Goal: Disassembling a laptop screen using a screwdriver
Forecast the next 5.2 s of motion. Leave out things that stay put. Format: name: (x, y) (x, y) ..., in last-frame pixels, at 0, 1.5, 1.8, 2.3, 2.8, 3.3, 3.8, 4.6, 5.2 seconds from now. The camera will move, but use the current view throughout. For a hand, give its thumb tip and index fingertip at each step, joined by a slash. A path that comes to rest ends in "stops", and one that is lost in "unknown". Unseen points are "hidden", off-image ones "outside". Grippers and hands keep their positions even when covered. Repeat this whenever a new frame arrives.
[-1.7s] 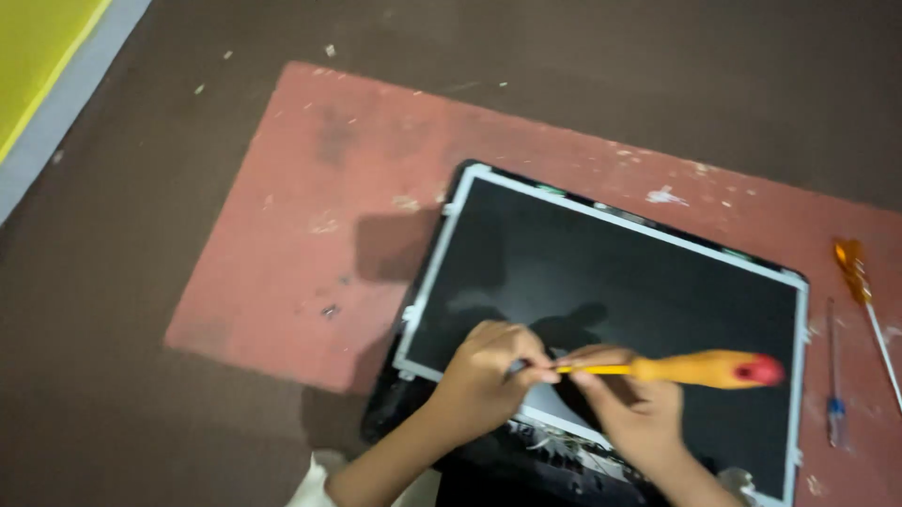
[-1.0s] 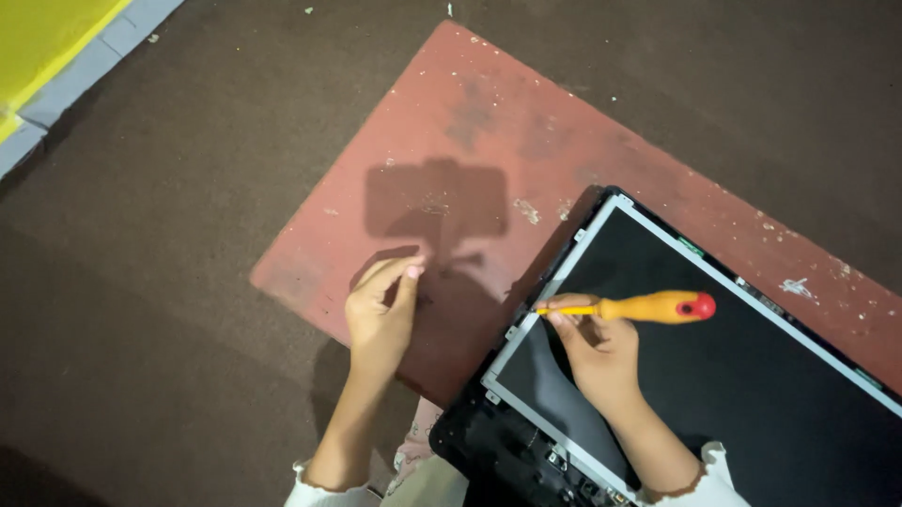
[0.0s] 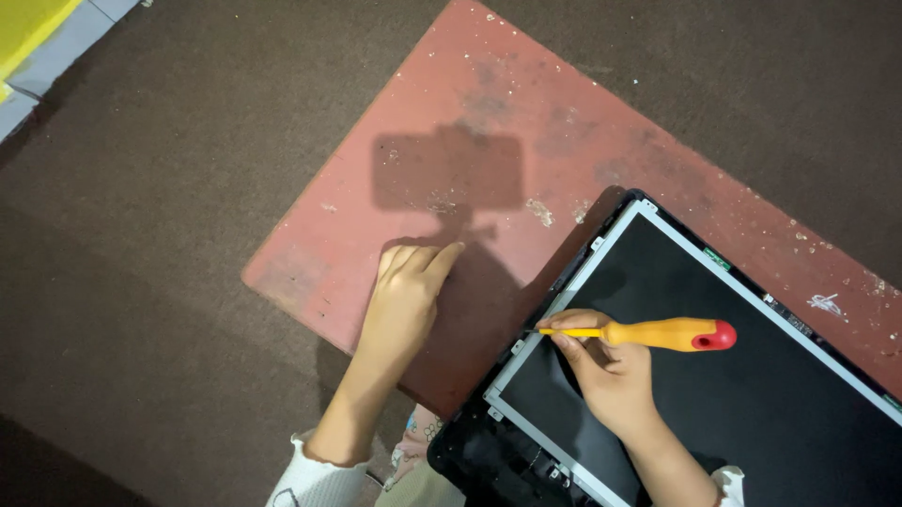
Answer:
yellow screwdriver with red cap: (641, 334) (641, 327) (685, 321) outside outside outside outside outside outside
left hand: (436, 285)/(458, 245) (413, 277)/(449, 244) (433, 270)/(453, 254) (775, 415)/(807, 413) outside outside outside outside outside
right hand: (559, 336)/(554, 334) (560, 329)/(554, 329) (588, 331)/(586, 321) outside outside outside outside outside outside

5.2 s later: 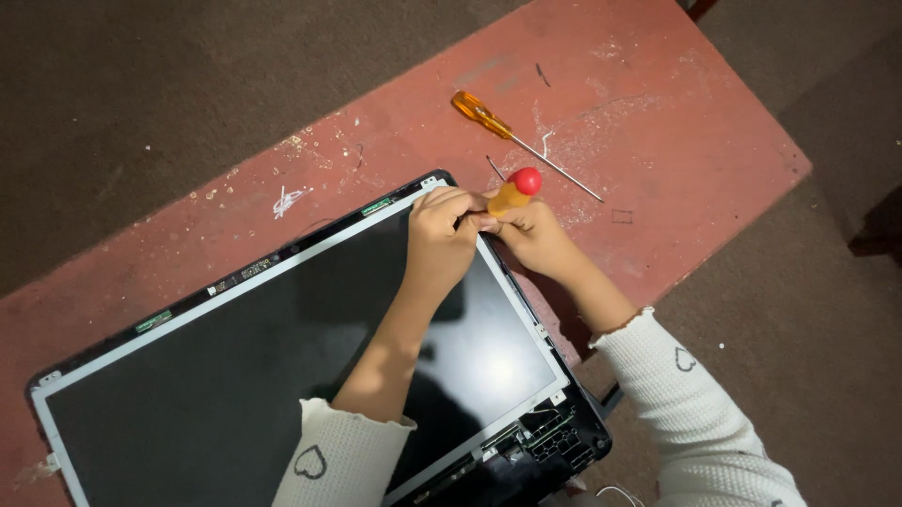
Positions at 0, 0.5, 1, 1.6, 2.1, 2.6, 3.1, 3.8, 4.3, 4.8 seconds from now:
yellow screwdriver with red cap: (510, 196) (494, 187) (494, 182) (485, 189) (494, 206) (494, 186) (477, 170) (487, 200) (495, 205) (497, 208)
left hand: (497, 211)/(487, 215) (508, 215)/(473, 214) (501, 213)/(485, 212) (486, 212)/(494, 203) (500, 217)/(480, 206) (501, 209)/(478, 207) (493, 208)/(478, 201) (510, 222)/(469, 217) (500, 224)/(481, 217) (455, 218)/(471, 181)
right hand: (465, 216)/(484, 240) (477, 218)/(477, 233) (534, 177)/(525, 147) (482, 153)/(475, 147) (523, 183)/(505, 201) (502, 134)/(472, 168) (479, 99)/(460, 175) (532, 245)/(533, 220) (507, 181)/(512, 156) (562, 190)/(496, 211)

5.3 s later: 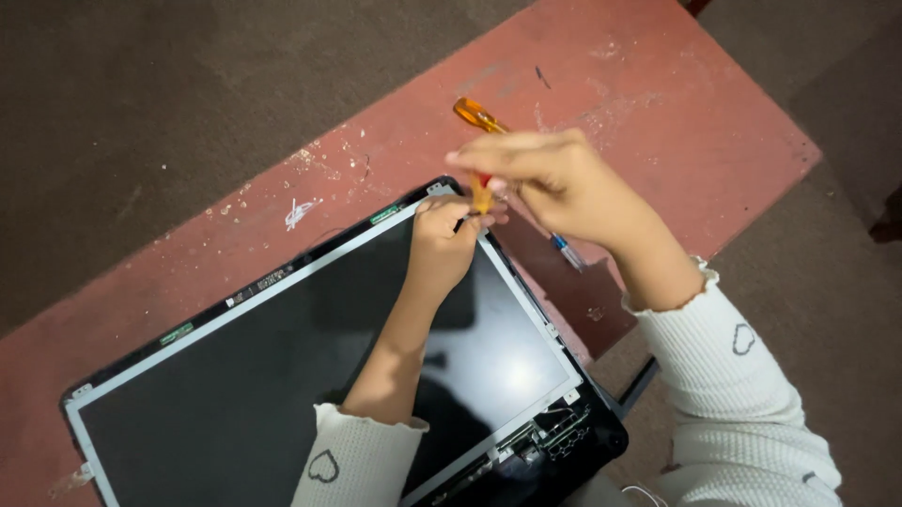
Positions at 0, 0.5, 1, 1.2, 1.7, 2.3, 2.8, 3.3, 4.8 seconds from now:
yellow screwdriver with red cap: (482, 197) (495, 191) (484, 198) (500, 189) (559, 190) (549, 192) stops
long screwdriver with translucent amber handle: (493, 125) (493, 125) (493, 125) (493, 125) (493, 125) (582, 110) (593, 96) (589, 108) (535, 146)
left hand: (486, 213)/(502, 213) (499, 216)/(489, 213) (506, 222)/(483, 214) (511, 221)/(488, 216) (479, 196)/(470, 168) (463, 194)/(442, 163) (464, 195)/(447, 163) (470, 193)/(464, 173) (482, 211)/(496, 209)
right hand: (494, 175)/(454, 164) (477, 193)/(492, 163) (487, 202)/(447, 179) (495, 202)/(477, 158) (574, 211)/(601, 197) (580, 171)/(577, 166) (496, 198)/(506, 197) (494, 204)/(505, 198) (493, 187)/(524, 96)

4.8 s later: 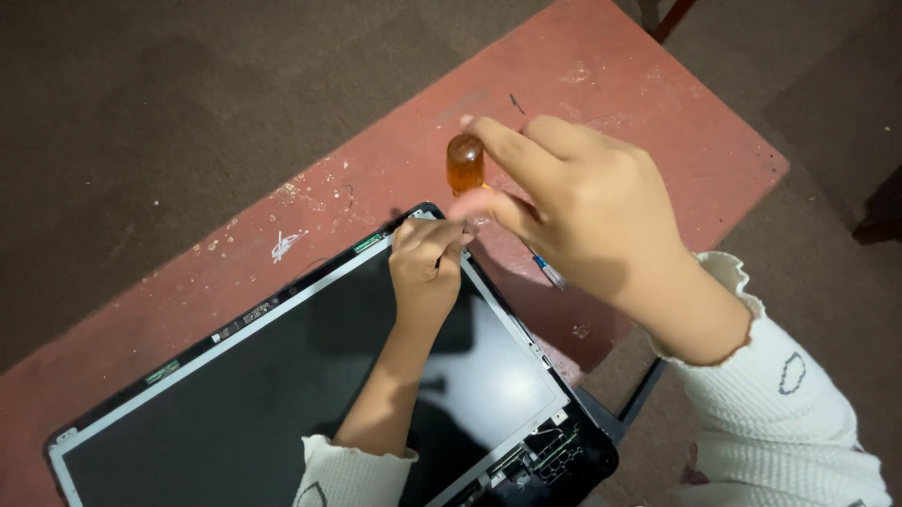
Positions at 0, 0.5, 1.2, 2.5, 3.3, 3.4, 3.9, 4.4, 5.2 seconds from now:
long screwdriver with translucent amber handle: (467, 180) (459, 194) (484, 200) (468, 177) (507, 198) (509, 195) (483, 187) (490, 187) (510, 204)
left hand: (458, 233)/(471, 231) (465, 232)/(476, 231) (463, 238)/(473, 240) (479, 234)/(464, 237) (482, 237)/(466, 237) (483, 240)/(463, 237) (472, 237)/(466, 238) (468, 243)/(467, 236) (450, 249)/(464, 231)
right hand: (454, 213)/(477, 128) (472, 151)/(448, 164) (523, 174)/(482, 170) (524, 132)/(431, 139) (455, 232)/(475, 218) (451, 234)/(470, 221) (460, 221)/(464, 208) (466, 232)/(478, 231) (474, 240)/(469, 225)

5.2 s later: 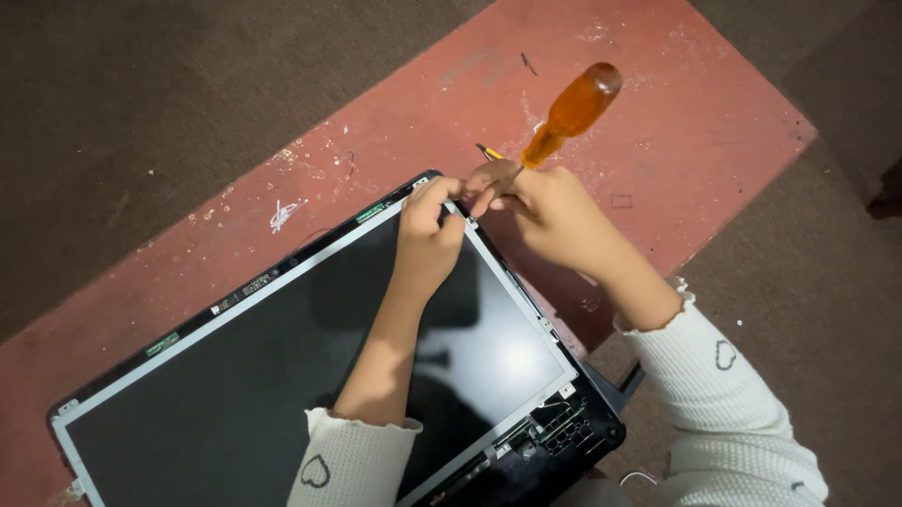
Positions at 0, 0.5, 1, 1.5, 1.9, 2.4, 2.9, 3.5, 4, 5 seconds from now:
long screwdriver with translucent amber handle: (534, 156) (534, 149) (561, 146) (702, 194) (615, 294) (417, 355) (495, 222) (508, 202) (438, 249) (506, 105)
left hand: (457, 216)/(471, 197) (420, 211)/(432, 185) (466, 230)/(467, 218) (451, 197)/(454, 203) (271, 339)/(272, 337) outside outside outside outside (411, 109)/(425, 74)
right hand: (483, 205)/(478, 190) (468, 205)/(475, 202) (489, 204)/(485, 183) (542, 201)/(550, 189) (497, 325)/(496, 327) (376, 388)/(380, 386) (481, 242)/(473, 238) (495, 198)/(491, 212) (406, 275)/(429, 278) (457, 177)/(444, 162)

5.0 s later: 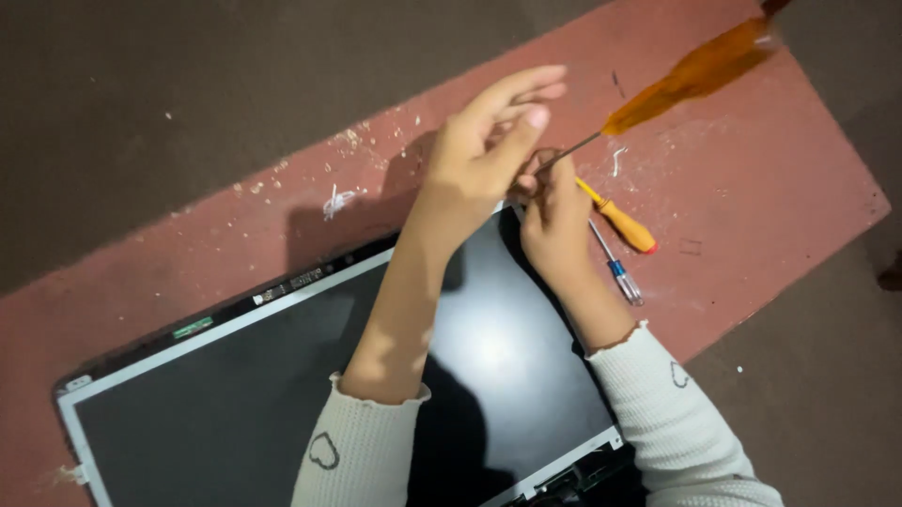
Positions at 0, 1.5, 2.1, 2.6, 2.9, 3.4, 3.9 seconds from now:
long screwdriver with translucent amber handle: (617, 123) (572, 120) (574, 132) (586, 132) (576, 115) (583, 133) (628, 152)
left hand: (536, 113)/(557, 73) (542, 146)/(546, 140) (551, 164)/(544, 145) (547, 168)/(556, 152) (564, 160)/(561, 128) (554, 166)/(537, 154) (440, 100)/(451, 93)
right hand: (537, 190)/(529, 173) (509, 181)/(512, 172) (508, 185)/(510, 181) (517, 184)/(521, 190) (528, 180)/(511, 192) (523, 183)/(519, 195) (510, 179)/(508, 181)

